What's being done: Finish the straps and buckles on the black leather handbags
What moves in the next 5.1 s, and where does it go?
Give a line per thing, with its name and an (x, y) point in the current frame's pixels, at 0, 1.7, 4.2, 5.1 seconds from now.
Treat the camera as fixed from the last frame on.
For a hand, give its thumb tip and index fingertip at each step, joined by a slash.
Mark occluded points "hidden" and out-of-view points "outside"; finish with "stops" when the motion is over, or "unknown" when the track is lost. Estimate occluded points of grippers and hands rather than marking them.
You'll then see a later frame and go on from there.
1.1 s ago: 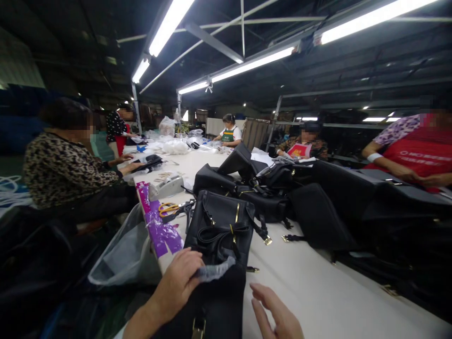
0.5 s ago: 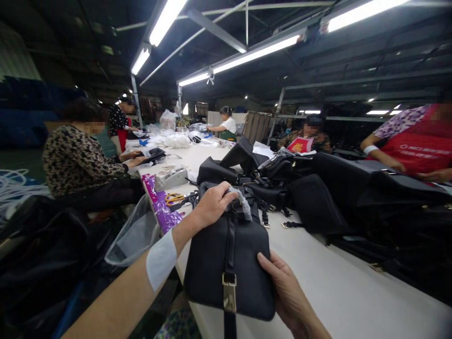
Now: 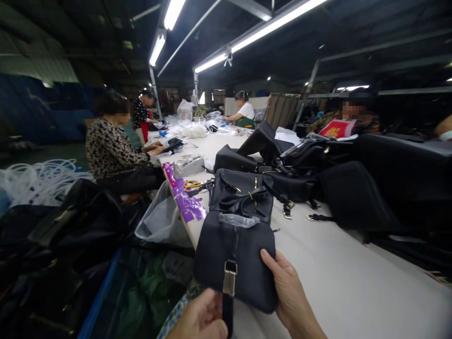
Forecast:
black leather handbag with plastic-wrapped handle: (238, 231) (230, 231) (236, 234) (247, 242)
left hand: (224, 328)/(233, 311) (229, 302)/(225, 317) unknown
right hand: (259, 249)/(256, 243) (228, 280)/(228, 297) (274, 254)/(278, 269) (287, 270)/(292, 290)

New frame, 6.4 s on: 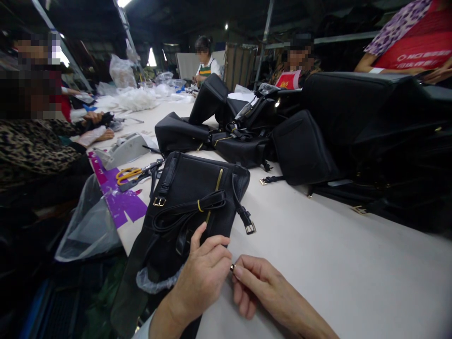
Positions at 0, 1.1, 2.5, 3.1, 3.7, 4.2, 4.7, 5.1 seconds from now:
right hand: (232, 263)/(236, 288) (231, 260)/(236, 279) (232, 267)/(233, 275) (238, 262)/(233, 271) (237, 264)/(230, 269) (242, 262)/(234, 259) (242, 256)/(236, 267) (242, 254)/(237, 263)

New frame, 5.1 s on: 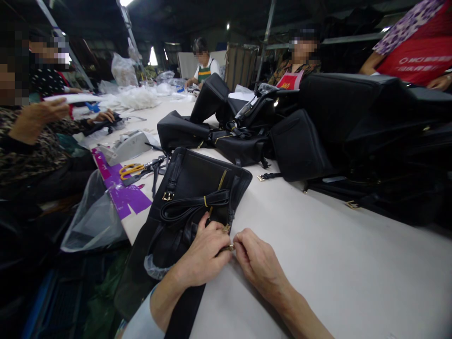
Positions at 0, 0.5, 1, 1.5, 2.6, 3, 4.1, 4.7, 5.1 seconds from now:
black leather handbag with plastic-wrapped handle: (186, 229) (187, 229) (186, 229) (188, 229) (184, 233) (184, 232) (184, 232) (184, 238) (168, 241)
left hand: (228, 249)/(229, 259) (229, 249)/(228, 258) (227, 251)/(228, 257) (233, 251)/(229, 259) (218, 258)/(224, 265) (220, 265)/(225, 273) (220, 250)/(233, 251) (106, 277)/(113, 269) (73, 311)/(99, 298)
right hand: (239, 242)/(235, 251) (238, 249)/(239, 262) (240, 244)/(233, 243) (232, 247)/(229, 249) (231, 259)/(236, 265) (231, 252)/(239, 257) (239, 244)/(241, 248) (232, 268)/(215, 254) (202, 285)/(177, 278)

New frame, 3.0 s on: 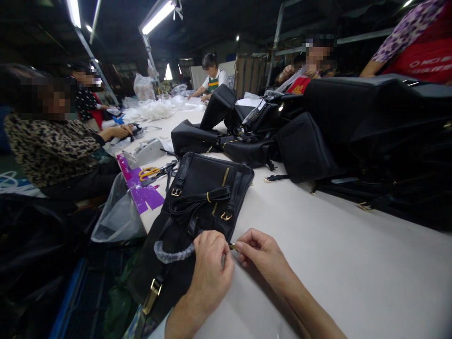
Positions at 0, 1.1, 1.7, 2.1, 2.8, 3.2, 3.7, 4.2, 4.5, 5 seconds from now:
black leather handbag with plastic-wrapped handle: (192, 224) (192, 225) (193, 229) (178, 230) (231, 181) (223, 191) (205, 193) (204, 197) (208, 194) (211, 196)
left hand: (224, 255)/(228, 262) (224, 242)/(237, 244) (128, 259)/(133, 254) (108, 273)/(125, 269) (121, 196)/(135, 196) (154, 224)/(160, 204) (173, 169)/(166, 182) (176, 166)/(174, 179) (204, 207)/(205, 204) (223, 211)/(208, 214)
right hand: (233, 243)/(242, 250) (241, 236)/(245, 242) (234, 258)/(219, 244) (207, 273)/(186, 263) (234, 127)/(247, 130) (244, 138)/(246, 141) (266, 101)/(270, 90) (214, 207)/(216, 195) (215, 190)/(214, 193) (215, 190)/(218, 189)

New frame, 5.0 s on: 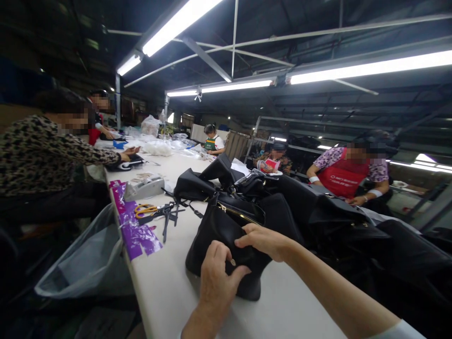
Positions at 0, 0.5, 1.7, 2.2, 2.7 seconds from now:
left hand: (238, 266)/(230, 266) (229, 269)/(233, 269) (224, 268)/(234, 268) (231, 264)/(235, 275) (226, 334)/(231, 338)
right hand: (237, 245)/(240, 245) (237, 246)/(238, 245) (237, 249)/(236, 249) (235, 250)/(236, 251) (237, 252)/(235, 253)

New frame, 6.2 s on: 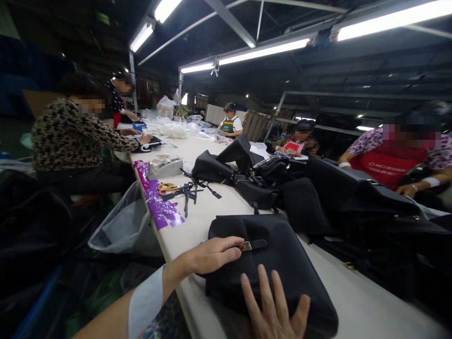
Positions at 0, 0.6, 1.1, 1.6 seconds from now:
black leather handbag with plastic-wrapped handle: (272, 268) (306, 250) (310, 255) (310, 257)
left hand: (241, 252)/(248, 242) (225, 216)/(226, 223) (274, 227)/(270, 232) (294, 237)/(289, 241)

